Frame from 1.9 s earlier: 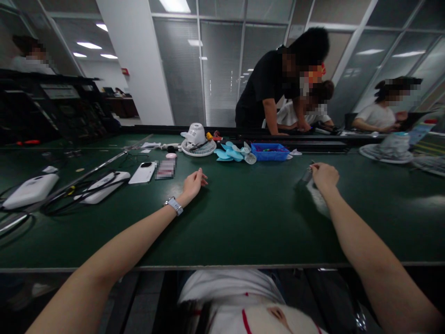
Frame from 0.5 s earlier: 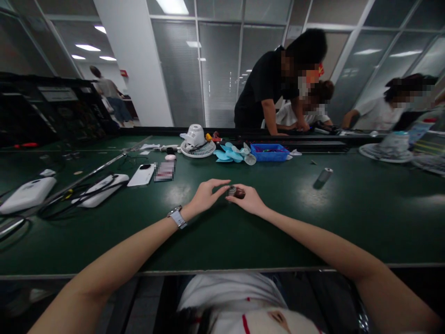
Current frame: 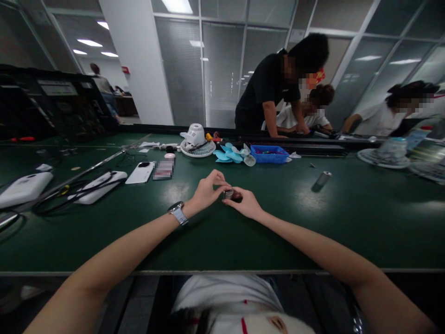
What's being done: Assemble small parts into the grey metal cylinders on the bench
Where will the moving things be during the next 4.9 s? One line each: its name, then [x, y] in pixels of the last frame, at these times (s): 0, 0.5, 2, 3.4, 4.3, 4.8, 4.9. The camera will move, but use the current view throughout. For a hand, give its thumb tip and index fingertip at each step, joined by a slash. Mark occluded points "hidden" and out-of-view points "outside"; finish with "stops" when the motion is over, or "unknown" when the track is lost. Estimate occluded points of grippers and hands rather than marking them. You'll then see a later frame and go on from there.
grey metal cylinder: [229, 195] [240, 186] [300, 178] [300, 178] [300, 178] [303, 175] [303, 176]
left hand: [228, 185]/[226, 180] [221, 194]/[218, 184] [200, 171]/[197, 175] stops
right hand: [223, 201]/[224, 192] [237, 191]/[238, 182] [303, 168]/[301, 168] [307, 168]/[308, 169] [302, 169]/[305, 171] [295, 175]/[305, 171] [295, 176]/[306, 171]

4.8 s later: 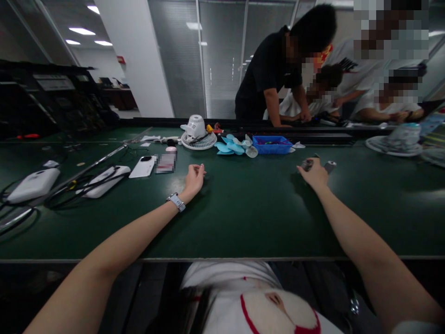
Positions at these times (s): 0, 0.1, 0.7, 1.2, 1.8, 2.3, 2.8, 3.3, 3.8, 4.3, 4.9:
grey metal cylinder: [307, 166] [307, 167] [304, 165] [237, 176] [233, 180] [234, 176] [234, 175] [299, 166] stops
left hand: [203, 166]/[200, 169] [203, 165]/[200, 169] [207, 170]/[205, 171] [235, 174]/[238, 167] [231, 173]/[234, 172] [234, 169]/[236, 170] [223, 180]/[224, 181] [216, 170]/[218, 173] [198, 162]/[202, 168] [195, 164]/[199, 169] [194, 164]/[198, 170]
right hand: [299, 167]/[310, 161] [299, 167]/[310, 162] [298, 165]/[302, 167] [234, 181]/[233, 178] [228, 185]/[227, 178] [229, 183]/[230, 179] [229, 183]/[230, 176] [289, 167]/[294, 167] [283, 166]/[294, 156] [219, 182]/[220, 181] [307, 159]/[305, 158]

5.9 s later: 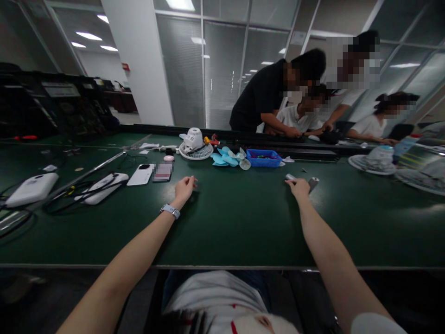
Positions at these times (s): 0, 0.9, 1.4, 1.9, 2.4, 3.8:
grey metal cylinder: [290, 179] [280, 175] [280, 175] [286, 178] [286, 179] [222, 193]
left hand: [194, 177]/[196, 182] [196, 178]/[199, 183] [196, 178]/[199, 183] [193, 175]/[196, 181] [194, 176]/[197, 181] [211, 192]/[210, 182]
right hand: [286, 181]/[289, 182] [282, 167]/[285, 167] [281, 171]/[284, 171] [280, 179]/[287, 176] [282, 179]/[288, 177] [219, 197]/[221, 190]

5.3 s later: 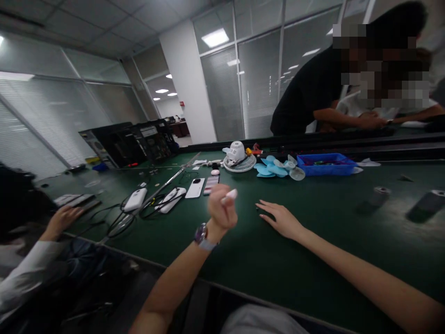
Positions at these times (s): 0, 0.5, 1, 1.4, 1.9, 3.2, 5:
grey metal cylinder: [378, 198] [378, 198] [378, 198] [378, 198] [378, 198] [381, 195] [312, 188]
pale pink earbud: [232, 195] [228, 197] [225, 198] stops
left hand: [218, 183]/[217, 184] [228, 199]/[226, 199] [240, 200]/[238, 196] [250, 199]/[249, 196] [250, 202]/[249, 198] [247, 203]/[248, 199] [250, 200]/[252, 199]
right hand: [262, 215]/[256, 205] [258, 211]/[256, 210] [395, 181]/[402, 180] [393, 185]/[392, 184] [386, 186]/[388, 187] [370, 194]/[388, 190] [308, 200]/[311, 195]

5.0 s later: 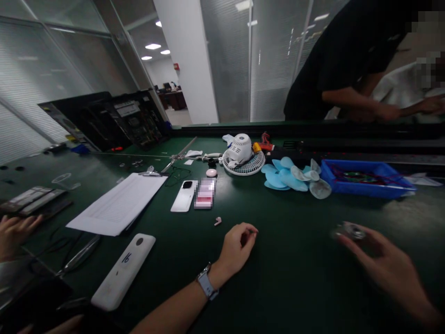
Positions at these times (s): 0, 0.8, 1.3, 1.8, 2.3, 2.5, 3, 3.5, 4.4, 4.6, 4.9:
grey metal cylinder: [350, 232] [299, 268] [299, 266] outside outside outside outside outside outside outside outside
left hand: [254, 236]/[257, 233] [293, 247]/[296, 243] [269, 237]/[263, 230] [243, 211]/[241, 211] [240, 211]/[238, 213] [240, 211]/[239, 214] [242, 212]/[240, 213] [242, 212]/[239, 213] [244, 213]/[243, 218] stops
right hand: [337, 245]/[340, 232] [285, 256]/[282, 239] [282, 255]/[282, 239] [419, 234]/[432, 229] [343, 248]/[352, 225] [267, 249]/[264, 233] [371, 236]/[360, 225] outside [437, 239]/outside [441, 239]/outside [444, 239]/outside

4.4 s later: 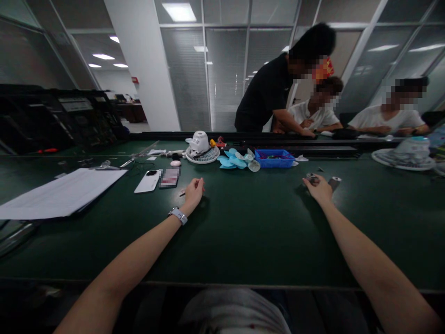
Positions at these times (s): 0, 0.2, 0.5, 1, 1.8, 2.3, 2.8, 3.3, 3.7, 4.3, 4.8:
grey metal cylinder: [311, 179] [311, 179] [313, 180] [285, 175] [237, 192] [278, 175] [311, 180] stops
left hand: [203, 178]/[203, 185] [203, 178]/[203, 185] [203, 179]/[204, 185] [216, 183]/[217, 181] [230, 186]/[227, 182] [214, 182]/[212, 182] [202, 180]/[204, 179] [201, 179]/[201, 180] stops
right hand: [303, 179]/[312, 176] [305, 179]/[314, 177] [306, 179]/[315, 178] [279, 177]/[284, 175] [234, 199]/[234, 190] [272, 179]/[275, 174] [305, 177]/[319, 173] [221, 198]/[222, 193] [271, 173]/[270, 172] [315, 174]/[317, 174] [306, 179]/[314, 176]

